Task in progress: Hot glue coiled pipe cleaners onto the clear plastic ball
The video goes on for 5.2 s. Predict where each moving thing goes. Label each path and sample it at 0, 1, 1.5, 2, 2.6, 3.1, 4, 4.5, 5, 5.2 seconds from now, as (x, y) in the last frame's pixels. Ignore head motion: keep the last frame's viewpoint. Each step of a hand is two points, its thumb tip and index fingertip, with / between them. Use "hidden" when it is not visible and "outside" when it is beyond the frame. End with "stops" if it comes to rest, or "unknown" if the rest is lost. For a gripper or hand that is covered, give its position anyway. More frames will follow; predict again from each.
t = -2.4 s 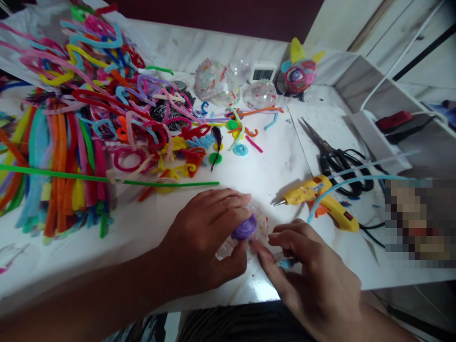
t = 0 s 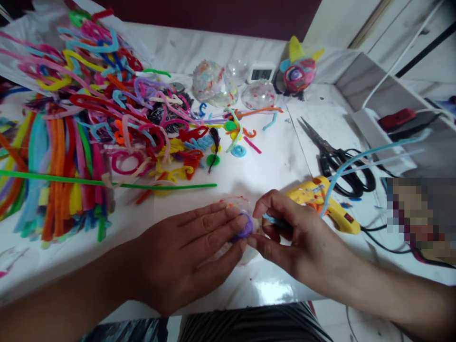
light blue pipe cleaner: (333, 182) (304, 184) (298, 184) (299, 186) (300, 187) (295, 170) (296, 157) stops
clear plastic ball with purple coil: (239, 227) (240, 227) (238, 229) (237, 230) (236, 229) (240, 228) (241, 230) (241, 237) (238, 235) (237, 233)
left hand: (219, 260)/(242, 256) (217, 267)/(246, 250) (218, 272)/(243, 253) (219, 271)/(246, 254) (223, 272)/(247, 251) (230, 270)/(248, 248) (224, 263)/(242, 246) (230, 264)/(248, 252) (247, 262)/(223, 211) (243, 257)/(221, 213)
right hand: (253, 241)/(256, 223) (285, 251)/(252, 238) (263, 243)/(260, 233) (262, 240)/(259, 232) (259, 234)/(262, 230) (260, 222)/(256, 223) (255, 209)/(244, 210) (254, 216)/(232, 204) (255, 219)/(232, 203) (255, 220)/(233, 203)

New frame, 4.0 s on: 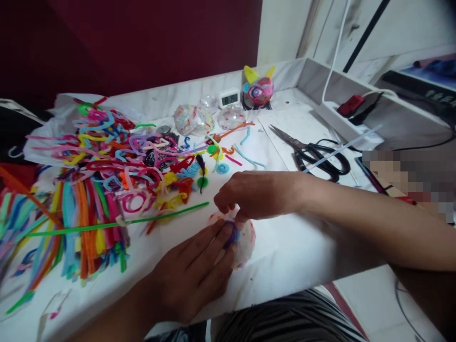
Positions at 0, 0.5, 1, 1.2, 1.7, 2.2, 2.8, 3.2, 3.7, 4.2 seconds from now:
light blue pipe cleaner: (261, 166) (258, 166) (258, 167) (258, 167) (257, 176) (258, 177) (253, 174) (254, 174) (262, 175) (259, 172)
left hand: (224, 269)/(234, 250) (228, 269)/(238, 254) (245, 264)/(214, 224) (242, 261)/(214, 227) (227, 272)/(220, 218) (228, 247)/(224, 224) (228, 240)/(225, 226) (227, 240)/(223, 229) (228, 239)/(227, 226) (233, 257)/(206, 219)
right hand: (239, 217)/(229, 220) (239, 223)/(221, 217) (240, 225)/(220, 216) (240, 226)/(221, 216) (240, 237)/(234, 219) (240, 233)/(236, 219) (242, 231)/(235, 223) (237, 230)/(236, 234) (233, 228)/(234, 230) (235, 229)/(223, 214)

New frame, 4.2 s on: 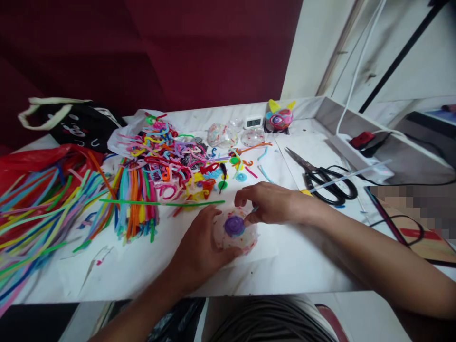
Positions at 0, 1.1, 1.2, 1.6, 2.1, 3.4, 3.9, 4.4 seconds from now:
yellow hot glue gun: (305, 193) (305, 193) (305, 193) (305, 193) (305, 193) (305, 205) (317, 199) (335, 189)
light blue pipe cleaner: (271, 181) (279, 191) (278, 190) (275, 187) (278, 189) (285, 206) stops
left hand: (240, 246)/(223, 212) (236, 229)/(239, 227) (236, 228)/(238, 227) (236, 228)/(242, 227) (236, 231)/(241, 226) (231, 263)/(240, 238) stops
right hand: (245, 222)/(236, 210) (247, 227)/(245, 218) (247, 227)/(246, 219) (252, 225)/(248, 219) (248, 223)/(246, 221) (314, 216)/(315, 206) unknown

